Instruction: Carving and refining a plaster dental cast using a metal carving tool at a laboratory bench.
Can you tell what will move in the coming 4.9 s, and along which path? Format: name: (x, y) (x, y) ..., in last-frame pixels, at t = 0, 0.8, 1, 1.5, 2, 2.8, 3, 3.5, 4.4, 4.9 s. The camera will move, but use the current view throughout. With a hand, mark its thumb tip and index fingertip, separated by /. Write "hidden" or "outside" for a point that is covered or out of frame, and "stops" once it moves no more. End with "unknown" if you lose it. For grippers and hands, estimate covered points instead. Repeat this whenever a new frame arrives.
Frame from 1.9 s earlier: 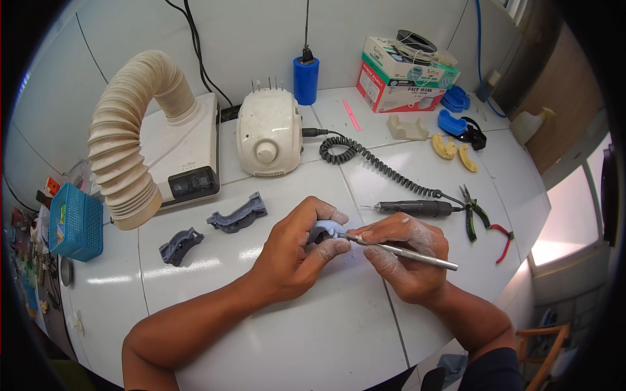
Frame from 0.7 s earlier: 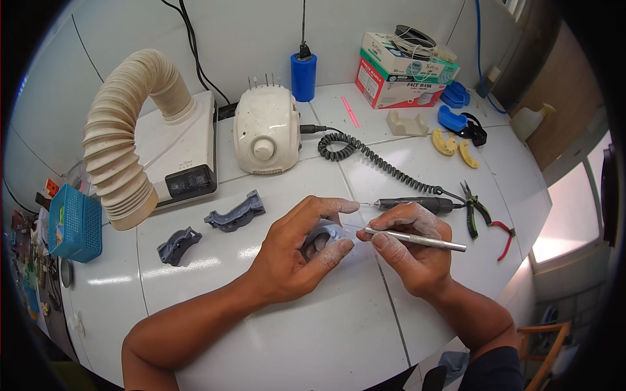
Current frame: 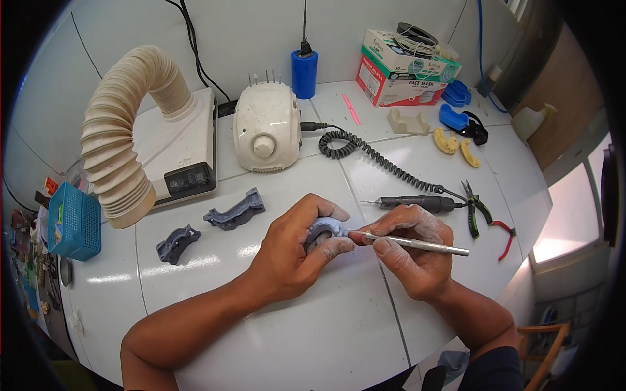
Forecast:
silver metal carving knife: (408, 242) (405, 244) (404, 243) (404, 241) (406, 243) (405, 243) (406, 243) (406, 243) (406, 243) (441, 189)
right hand: (377, 242)/(373, 231) (374, 244)/(370, 233) (375, 245)/(369, 234) (373, 242)/(370, 232) (376, 243)/(371, 232) (373, 244)/(370, 233) (374, 242)/(370, 233) (376, 243)/(371, 232) (376, 243)/(373, 233) (423, 182)/(417, 174)

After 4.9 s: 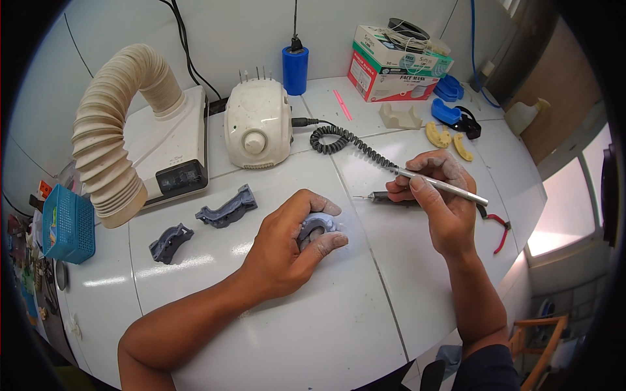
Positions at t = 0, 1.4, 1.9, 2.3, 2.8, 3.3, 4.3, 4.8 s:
light blue plaster dental cast: (320, 224) (324, 217) (331, 227) (333, 227) (340, 234) (340, 237) stops
silver metal carving knife: (433, 183) (433, 172) (408, 220) (407, 213) (404, 222) (401, 229) stops
left hand: (340, 239)/(332, 216) (331, 228)/(331, 205) stops
right hand: (415, 176)/(409, 168) (416, 172)/(403, 173) (384, 217)/(378, 207) (390, 203)/(368, 197) (376, 224)/(371, 210) (372, 233)/(368, 221) stops

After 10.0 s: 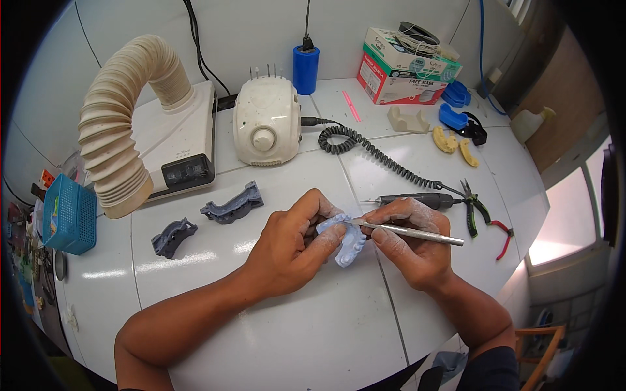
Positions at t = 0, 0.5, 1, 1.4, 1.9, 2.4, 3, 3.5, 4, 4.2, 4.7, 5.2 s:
light blue plaster dental cast: (349, 238) (349, 237) (350, 237) (349, 238) (349, 238) (350, 236) (345, 241) (344, 242) (348, 238) (346, 233) (343, 224) (344, 223)
silver metal carving knife: (403, 231) (403, 232) (402, 232) (401, 240) (399, 242) (404, 238) (402, 246) (407, 239) (410, 245) (422, 232) (398, 230) (400, 230)
left hand: (340, 229)/(331, 226) (340, 230)/(331, 226) (340, 230)/(330, 226) (339, 230)/(330, 226) (336, 230)/(330, 227) (338, 231)/(330, 228) (339, 236)/(325, 228) (336, 239)/(327, 231) (335, 237)/(331, 227) (333, 232)/(339, 214) (339, 231)/(344, 200) (341, 237)/(346, 205)
right hand: (376, 232)/(371, 221) (373, 234)/(368, 221) (374, 233)/(368, 220) (369, 239)/(369, 223) (367, 239)/(367, 224) (370, 235)/(372, 218) (372, 244)/(372, 229) (375, 236)/(378, 221) (376, 242)/(376, 228) (387, 225)/(380, 212) (357, 242)/(362, 210) (361, 239)/(363, 209)

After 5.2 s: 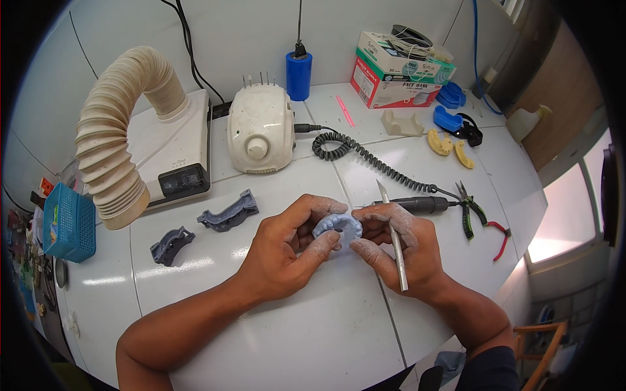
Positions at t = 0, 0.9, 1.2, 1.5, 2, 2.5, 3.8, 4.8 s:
light blue plaster dental cast: (338, 229) (338, 230) (340, 231) (349, 227) (349, 228) (352, 227) (336, 241) (335, 243)
silver metal carving knife: (394, 235) (395, 236) (396, 235) (401, 231) (401, 231) (406, 226) (413, 236) (411, 240)
left hand: (336, 243)/(340, 211) (332, 239)/(340, 213) (334, 246)/(341, 211) (330, 235)/(338, 209) (337, 245)/(337, 198) (345, 271)/(349, 208) (353, 279)/(327, 223) (356, 280)/(324, 226)
right hand: (355, 245)/(357, 214) (356, 248)/(357, 216) (359, 244)/(359, 215) (366, 238)/(363, 212) (365, 236)/(362, 210) (375, 222)/(366, 205) (382, 231)/(376, 218) (378, 236)/(373, 224)

